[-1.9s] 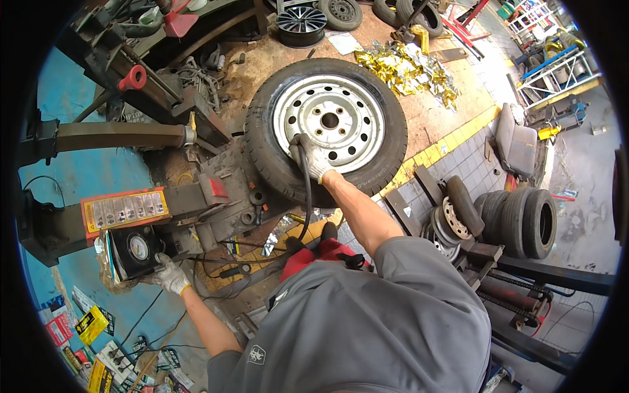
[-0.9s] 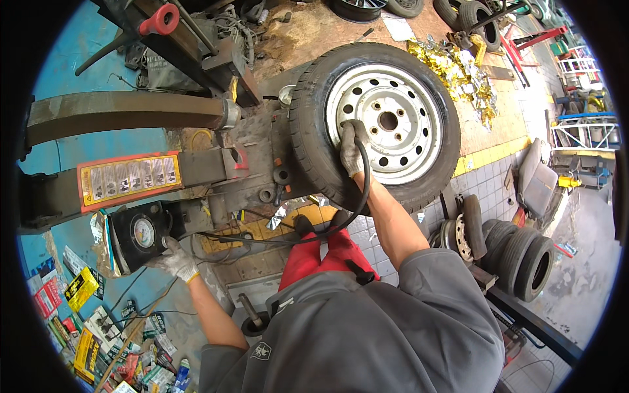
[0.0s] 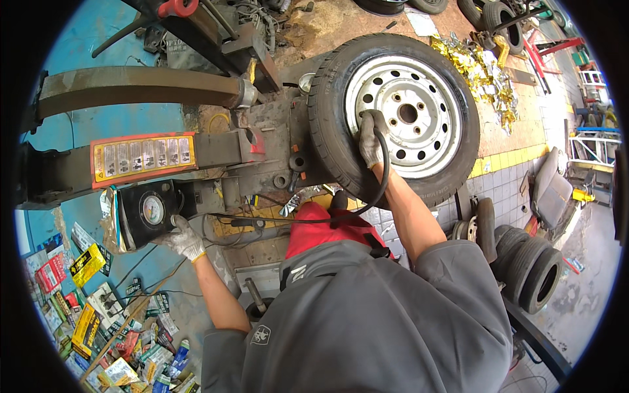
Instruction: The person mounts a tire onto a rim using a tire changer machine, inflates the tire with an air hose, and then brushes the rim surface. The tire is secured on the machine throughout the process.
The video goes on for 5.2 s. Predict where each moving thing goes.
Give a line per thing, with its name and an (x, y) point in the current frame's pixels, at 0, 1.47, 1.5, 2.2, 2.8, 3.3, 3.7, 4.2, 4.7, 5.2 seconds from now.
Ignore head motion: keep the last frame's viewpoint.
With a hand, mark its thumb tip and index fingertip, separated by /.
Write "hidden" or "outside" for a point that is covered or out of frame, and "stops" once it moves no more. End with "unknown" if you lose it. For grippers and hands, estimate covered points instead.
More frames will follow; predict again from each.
left hand: (176, 211)/(147, 236) (174, 220)/(160, 207) (174, 219)/(161, 206) (172, 218)/(160, 209) (174, 216)/(152, 215) (171, 214)/(149, 225) (174, 210)/(147, 226) (169, 219)/(148, 221) (172, 214)/(148, 229) (171, 214)/(145, 233)

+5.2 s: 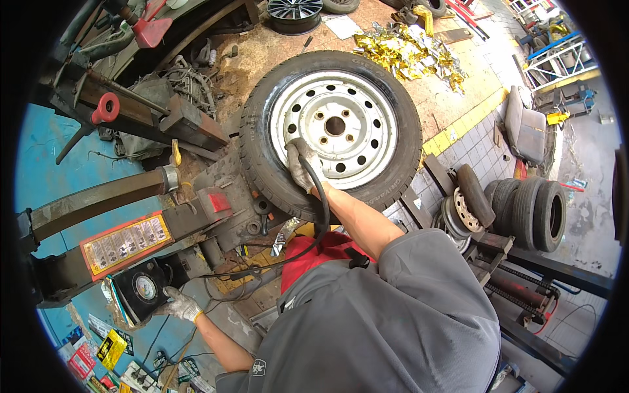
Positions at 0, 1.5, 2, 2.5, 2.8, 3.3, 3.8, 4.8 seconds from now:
left hand: (167, 286)/(151, 308) (176, 285)/(153, 303) (165, 282)/(152, 309) (178, 288)/(154, 300) (169, 288)/(150, 301) (170, 291)/(153, 287) (169, 284)/(152, 307) (175, 288)/(155, 296)

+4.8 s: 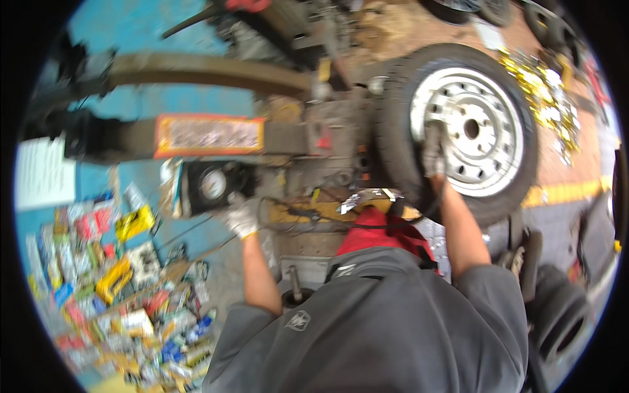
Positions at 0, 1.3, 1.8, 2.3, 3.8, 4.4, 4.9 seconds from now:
left hand: (237, 199)/(214, 198) (228, 203)/(209, 201) (231, 192)/(202, 208) stops
right hand: (430, 126)/(426, 124) (414, 138)/(415, 133) (425, 127)/(424, 124) stops

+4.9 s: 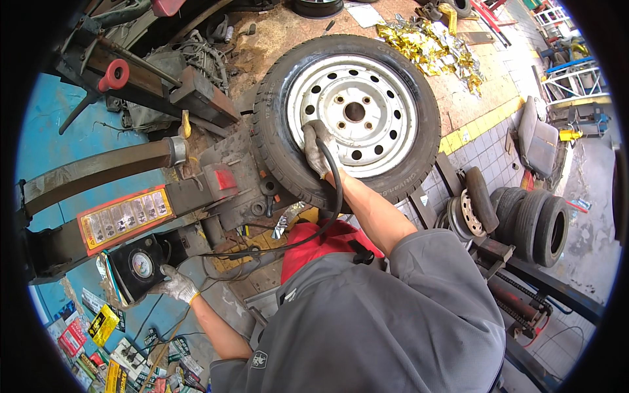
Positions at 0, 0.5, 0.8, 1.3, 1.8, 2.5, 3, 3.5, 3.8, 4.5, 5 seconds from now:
right hand: (306, 131)/(305, 127) (306, 131)/(304, 128) (307, 130)/(305, 127) (308, 134)/(303, 131) (305, 131)/(304, 129) (306, 130)/(304, 128) (307, 130)/(305, 128) (306, 132)/(304, 131) (307, 132)/(305, 131) (316, 121)/(312, 121) (315, 124)/(312, 124)

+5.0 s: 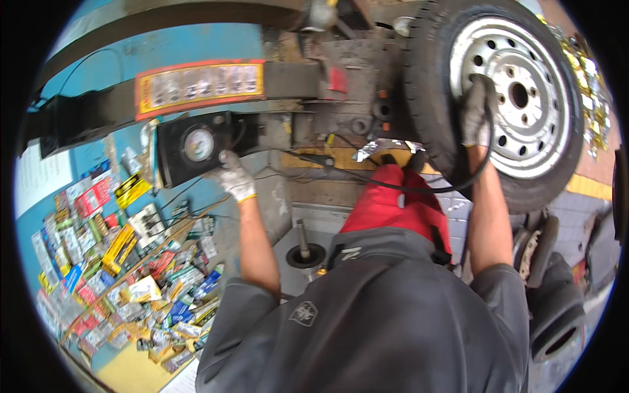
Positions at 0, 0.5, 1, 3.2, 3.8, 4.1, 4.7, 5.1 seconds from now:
black air hose: (460, 187) (455, 189) (460, 178) (474, 186) stops
long valve core tool with red knob: hidden hidden hidden hidden (442, 133) (533, 234) (589, 282) (587, 285)
left hand: (227, 151)/(198, 171) (305, 166)/(289, 158) (370, 114)/(366, 109) (367, 85)/(357, 86) (428, 196)/(423, 187) (463, 233)/(472, 209) (470, 263)/(488, 237) (472, 263)/(491, 244)
right hand: (475, 78)/(467, 75) (476, 82)/(470, 77) (467, 107)/(474, 96) (510, 178)/(509, 168) (413, 215)/(410, 203) (526, 236)/(523, 216) (544, 270)/(556, 249) (535, 269)/(546, 252)

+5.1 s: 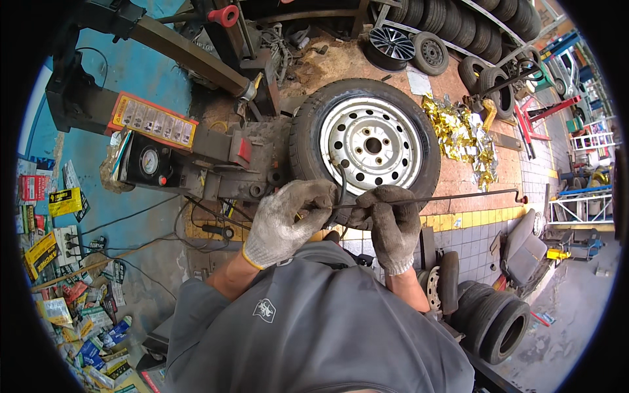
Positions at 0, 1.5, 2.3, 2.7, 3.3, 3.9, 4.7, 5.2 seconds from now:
black air hose: (341, 199) (315, 216) (294, 199) (334, 209) (323, 203) (305, 199) (318, 194) (315, 199)
long valve core tool with red knob: (429, 198) (405, 175) (392, 160) (387, 151) (365, 132) (359, 142) (364, 139) (356, 142)
left hand: (327, 213)/(329, 188) (328, 156)/(336, 152) (321, 144)/(324, 139) (354, 150)/(360, 147) (349, 147)/(346, 145) (329, 157)/(329, 151) (333, 159)/(333, 158) (331, 159)/(331, 158)
right hand: (376, 207)/(378, 193) (348, 166)/(355, 168) (342, 160)/(352, 162) (339, 166)/(338, 158) (373, 111)/(360, 122) (380, 111)/(369, 119) (399, 115)/(391, 115) (399, 121)/(385, 117)

